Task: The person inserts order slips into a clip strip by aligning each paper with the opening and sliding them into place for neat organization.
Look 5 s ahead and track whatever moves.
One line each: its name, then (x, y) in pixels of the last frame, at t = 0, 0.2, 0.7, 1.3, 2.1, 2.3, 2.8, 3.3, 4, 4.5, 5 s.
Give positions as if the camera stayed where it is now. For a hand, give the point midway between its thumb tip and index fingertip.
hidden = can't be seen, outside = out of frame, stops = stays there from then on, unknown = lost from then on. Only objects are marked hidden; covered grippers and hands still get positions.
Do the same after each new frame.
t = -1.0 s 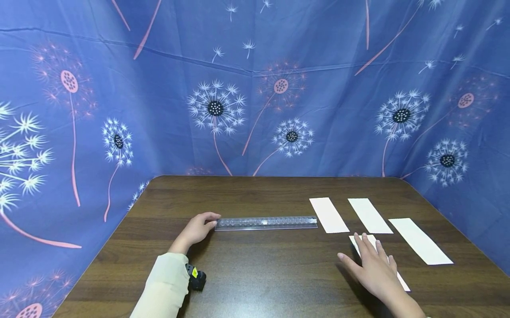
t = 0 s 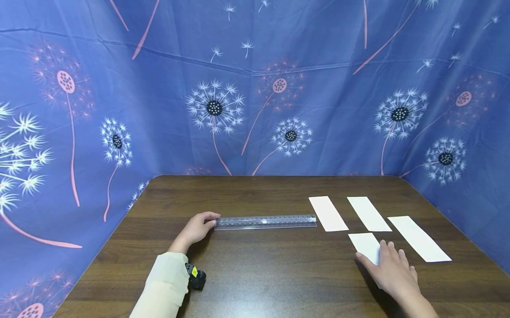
white paper order slip: (377, 260) (377, 260) (377, 259) (374, 258) (370, 257) (368, 256) (363, 256) (361, 252) (355, 250) (352, 249) (349, 247)
right hand: (378, 249) (384, 253) (385, 262) (381, 265) (380, 262) (376, 260) (369, 257) (368, 255) (359, 251) (356, 250) (353, 249)

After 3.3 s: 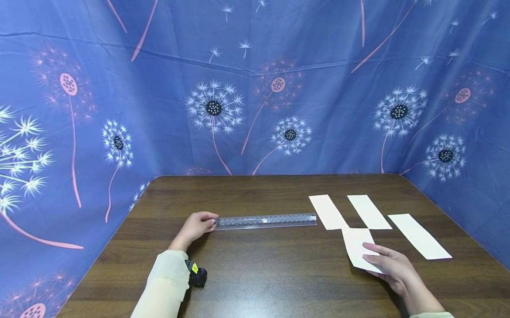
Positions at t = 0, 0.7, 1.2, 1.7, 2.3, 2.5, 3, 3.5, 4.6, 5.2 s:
white paper order slip: (361, 250) (355, 248) (353, 248) (350, 246) (342, 245) (340, 245) (333, 244) (329, 243) (321, 243) (317, 243)
right hand: (368, 254) (359, 249) (356, 248) (353, 247) (349, 246) (347, 246) (341, 246) (337, 246) (329, 247) (325, 247)

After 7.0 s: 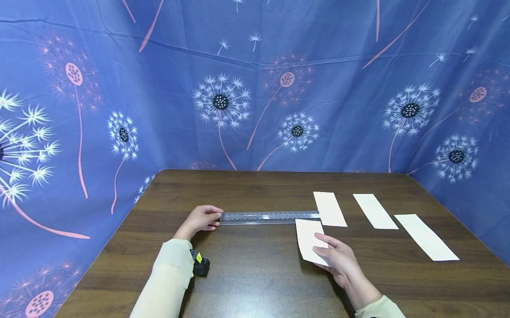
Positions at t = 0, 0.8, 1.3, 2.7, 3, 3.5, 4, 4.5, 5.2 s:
white paper order slip: (312, 242) (308, 242) (306, 241) (299, 240) (297, 241) (292, 241) (291, 241) (288, 241) (281, 242)
right hand: (320, 245) (317, 244) (315, 244) (307, 243) (305, 244) (300, 244) (299, 244) (295, 244) (289, 245)

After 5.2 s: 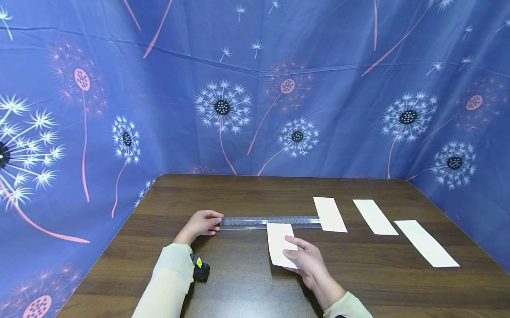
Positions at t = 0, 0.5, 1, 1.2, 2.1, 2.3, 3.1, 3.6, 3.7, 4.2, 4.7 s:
white paper order slip: (281, 246) (278, 246) (277, 246) (277, 247) (272, 247) (271, 247) (263, 247) (259, 247) (258, 248) (253, 248) (245, 249)
right hand: (288, 248) (285, 249) (284, 249) (284, 249) (278, 250) (277, 250) (270, 250) (265, 251) (265, 250) (260, 251) (252, 253)

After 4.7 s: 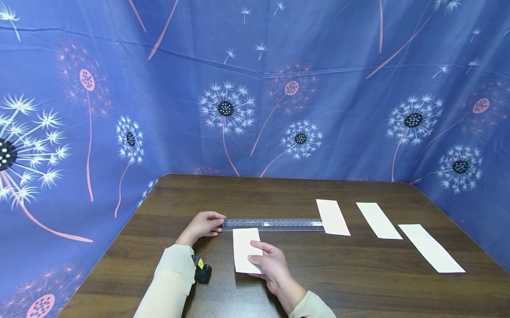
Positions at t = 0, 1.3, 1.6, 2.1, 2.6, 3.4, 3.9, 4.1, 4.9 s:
white paper order slip: (247, 251) (234, 248) (234, 246) (234, 243) (233, 240) (234, 240) (236, 240) (238, 240) (242, 241)
right hand: (254, 254) (239, 250) (239, 249) (240, 247) (239, 245) (241, 247) (243, 247) (245, 247) (251, 247)

